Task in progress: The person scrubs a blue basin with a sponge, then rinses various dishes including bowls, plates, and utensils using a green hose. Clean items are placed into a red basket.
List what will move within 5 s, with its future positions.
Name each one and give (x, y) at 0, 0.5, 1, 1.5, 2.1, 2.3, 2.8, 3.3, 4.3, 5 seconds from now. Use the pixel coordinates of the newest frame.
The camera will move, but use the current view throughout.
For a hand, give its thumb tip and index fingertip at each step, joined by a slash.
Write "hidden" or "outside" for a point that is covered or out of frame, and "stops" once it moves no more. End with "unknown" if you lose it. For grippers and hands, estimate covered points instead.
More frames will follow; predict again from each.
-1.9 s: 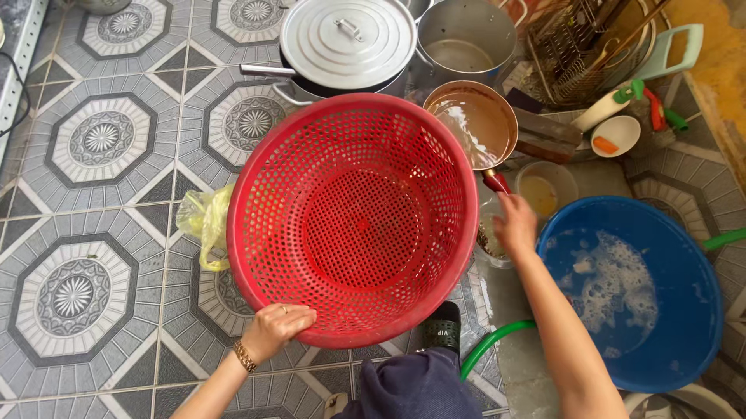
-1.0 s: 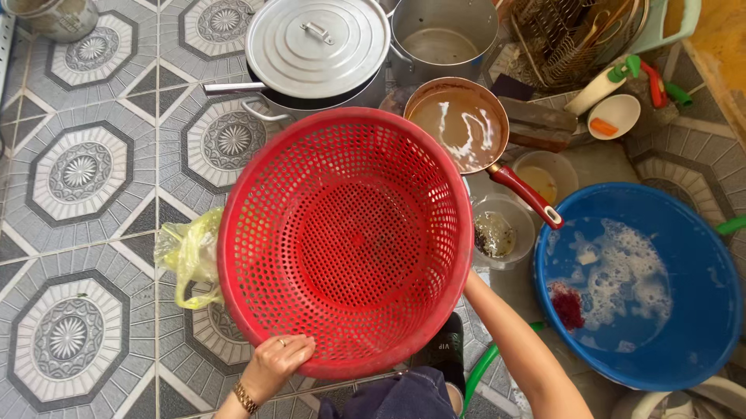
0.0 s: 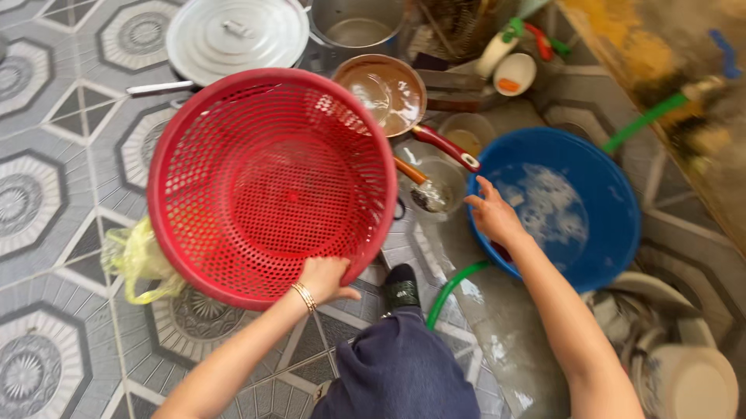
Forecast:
red plastic basket: (274, 190) (308, 159) stops
long green hose: (446, 291) (446, 291) (427, 313) (491, 374) (472, 378) (470, 386) (457, 382) (513, 386) outside outside
red-handled metal ladle: hidden (622, 349) (632, 354) (673, 354) outside stops
white plastic basin: (647, 343) (647, 343) (647, 343) (647, 343) (620, 350) (597, 346) (576, 350) (566, 356) stops
left hand: (358, 295)/(341, 267) (507, 212)/(507, 206) (491, 319)/(500, 305) (597, 327)/(593, 330) (574, 337)/(571, 338) (570, 338)/(567, 339) (564, 350)/(564, 351) (587, 346)/(590, 343) (609, 384)/(609, 381) (603, 323)/(606, 326)
right hand: (477, 214)/(467, 202) (629, 285)/(623, 276) (617, 319)/(614, 314) (575, 352)/(574, 349) (531, 348)/(540, 345) (517, 348)/(521, 345) (521, 339)/(523, 336) (580, 337)/(578, 328) (612, 357)/(608, 352) (610, 402)/(610, 374)

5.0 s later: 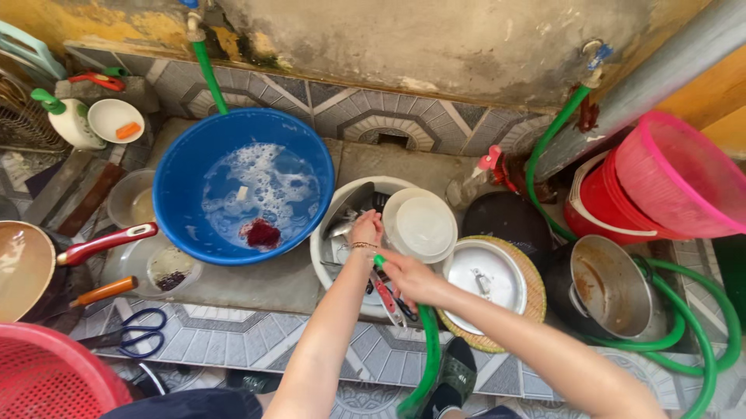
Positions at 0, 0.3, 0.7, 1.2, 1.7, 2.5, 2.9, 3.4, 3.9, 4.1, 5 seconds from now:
long green hose: (432, 347) (461, 333) (469, 333) (464, 322) (454, 341) (437, 347) (445, 334) (455, 329) (459, 327) (457, 321) (435, 324)
small white bowl: (423, 225) (423, 225) (422, 217) (407, 218) (360, 226) (352, 220) (345, 229) (350, 231) (359, 222) (359, 218) (352, 223)
left hand: (372, 204)/(375, 203) (411, 231)/(411, 221) (418, 250)/(417, 247) (375, 197)/(387, 198) (320, 202)/(345, 193) (362, 224)/(351, 215) (343, 255)/(346, 252) (344, 255)/(349, 255) (355, 243)/(357, 246) (366, 243)/(364, 231) (309, 214)/(333, 202)
right hand: (389, 266)/(379, 247) (428, 251)/(421, 238) (439, 249)/(426, 246) (439, 241)/(428, 227) (393, 240)/(383, 224) (380, 256)/(370, 242) (395, 244)/(387, 238) (402, 241)/(393, 237) (396, 246)/(386, 240) (417, 231)/(408, 227) (388, 241)/(380, 225)

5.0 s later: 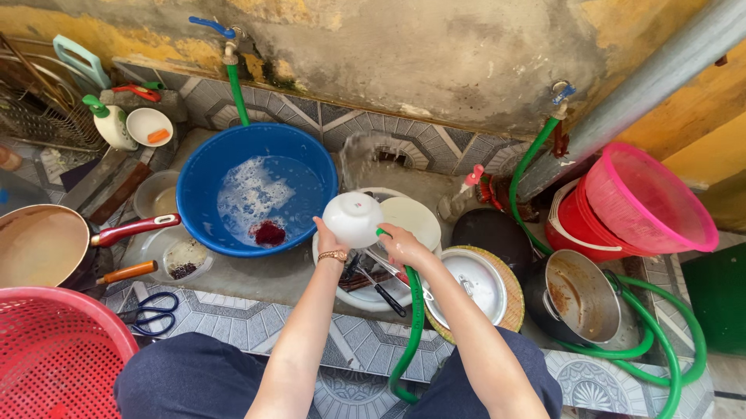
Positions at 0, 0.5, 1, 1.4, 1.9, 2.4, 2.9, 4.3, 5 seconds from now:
long green hose: (417, 312) (414, 316) (422, 317) (416, 315) (402, 312) (413, 303) (408, 306) (436, 317) (420, 314)
small white bowl: (353, 219) (366, 210) (364, 220) (356, 215) (311, 198) (74, 285) (90, 409) (82, 383) (82, 383)
large floral bowl: (411, 222) (411, 222) (411, 222) (411, 222) (411, 222) (411, 222) (411, 222) (394, 216) (370, 209)
left hand: (316, 215)/(338, 208) (371, 217)/(369, 217) (358, 250)/(362, 245) (343, 202)/(349, 202) (270, 186)/(290, 180) (17, 316)/(34, 288) outside (397, 245)/(398, 243) (344, 195)/(355, 197)
right hand: (382, 236)/(377, 225) (383, 233)/(379, 222) (381, 237)/(373, 230) (376, 231)/(368, 225) (366, 227)/(361, 220) (373, 227)/(371, 221) (367, 243)/(366, 240) (415, 249)/(409, 244) (410, 234)/(403, 226)

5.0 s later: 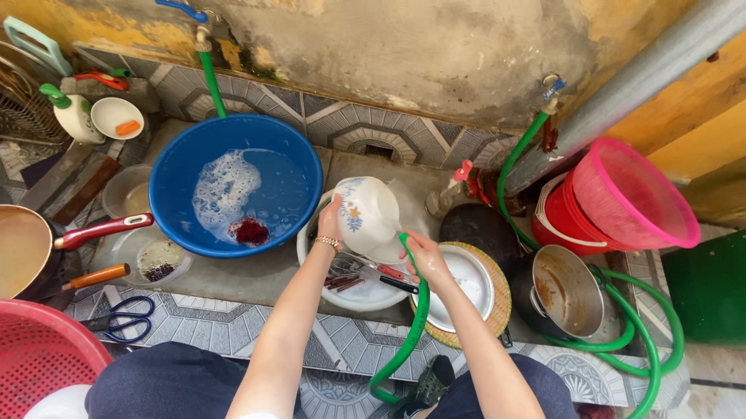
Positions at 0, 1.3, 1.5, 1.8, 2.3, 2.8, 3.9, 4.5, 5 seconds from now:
long green hose: (418, 324) (414, 316) (418, 318) (419, 325) (406, 318) (408, 317) (396, 322) (393, 315) (393, 311)
large floral bowl: (366, 214) (339, 208) (343, 208) (365, 212) (356, 218) (357, 207) (357, 199) (291, 181) outside
left hand: (337, 197)/(349, 198) (339, 209)/(338, 207) (351, 248)/(345, 244) (347, 253)/(348, 253) (340, 258)/(342, 258) (341, 247)/(341, 246) (308, 205)/(334, 193) (226, 162)/(264, 160) outside
right hand: (408, 241)/(400, 232) (382, 235)/(368, 225) (377, 240)/(363, 231) (379, 248)/(369, 245) (380, 229)/(372, 228) (367, 237)/(356, 241) (366, 244)/(364, 229) (363, 223)/(360, 214) (343, 237)/(339, 227)

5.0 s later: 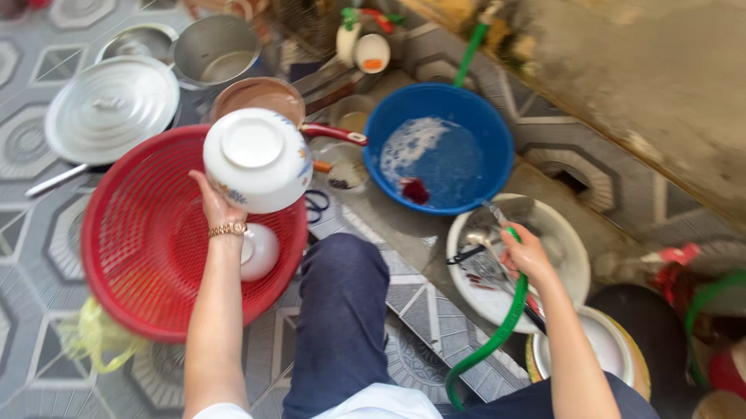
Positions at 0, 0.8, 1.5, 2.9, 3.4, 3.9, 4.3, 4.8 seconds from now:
long green hose: (508, 326) (503, 323) (509, 350) (532, 360) (512, 342) (503, 341) (536, 348) (531, 370)
large floral bowl: (258, 159) (243, 243) (241, 240) (251, 228) stops
small white plate: hidden hidden hidden (548, 249) (514, 235) (495, 228) (519, 217) (526, 239)
left hand: (192, 173)/(222, 155) (193, 268)/(217, 262) (206, 235)/(191, 240) (531, 240)/(525, 238) (490, 217)/(494, 223) (472, 215)/(475, 220) (497, 225)/(500, 221) (491, 247)/(495, 246)
right hand: (503, 234)/(501, 225) (496, 243)/(495, 235) (531, 261)/(527, 260) (550, 276)/(547, 268) (532, 259)/(522, 248) (522, 262)/(516, 254) (538, 256)/(527, 242) (534, 280)/(522, 277)

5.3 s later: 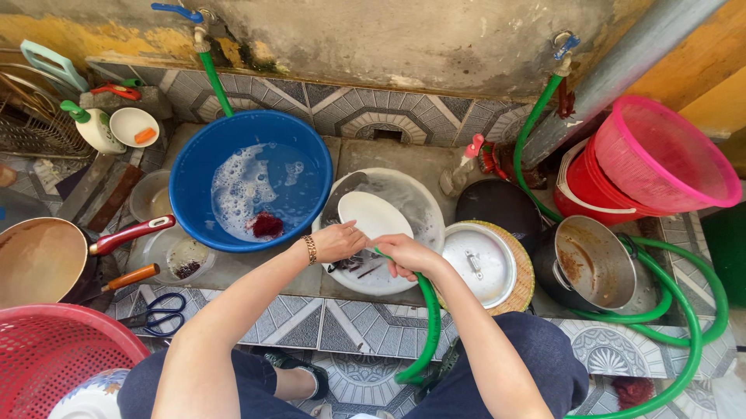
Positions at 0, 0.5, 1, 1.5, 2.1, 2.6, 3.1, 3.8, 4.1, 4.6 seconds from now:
long green hose: (434, 321) (434, 315) (423, 303) (419, 297) (419, 300) (416, 304) (407, 302) (414, 308) (417, 308) (420, 313)
small white plate: (375, 219) (351, 207) (143, 228) outside outside outside outside outside hidden hidden
red-handled metal ladle: (378, 234) (378, 234) (378, 234) (378, 234) (378, 234) (378, 234) (378, 234) (378, 234) (397, 235) (378, 195)
left hand: (355, 247)/(359, 241) (330, 230)/(334, 226) (83, 281)/(86, 279) outside outside outside outside (361, 233)/(362, 219) (369, 243)/(371, 225) (364, 239)/(350, 210)
right hand: (383, 246)/(370, 244) (401, 233)/(398, 244) (381, 228)/(378, 230) (372, 234)/(369, 234) (373, 240)/(369, 238) (372, 237)/(369, 234) (376, 224)/(382, 224) (393, 247)/(389, 238) (401, 246)/(396, 237) (405, 248)/(402, 238)

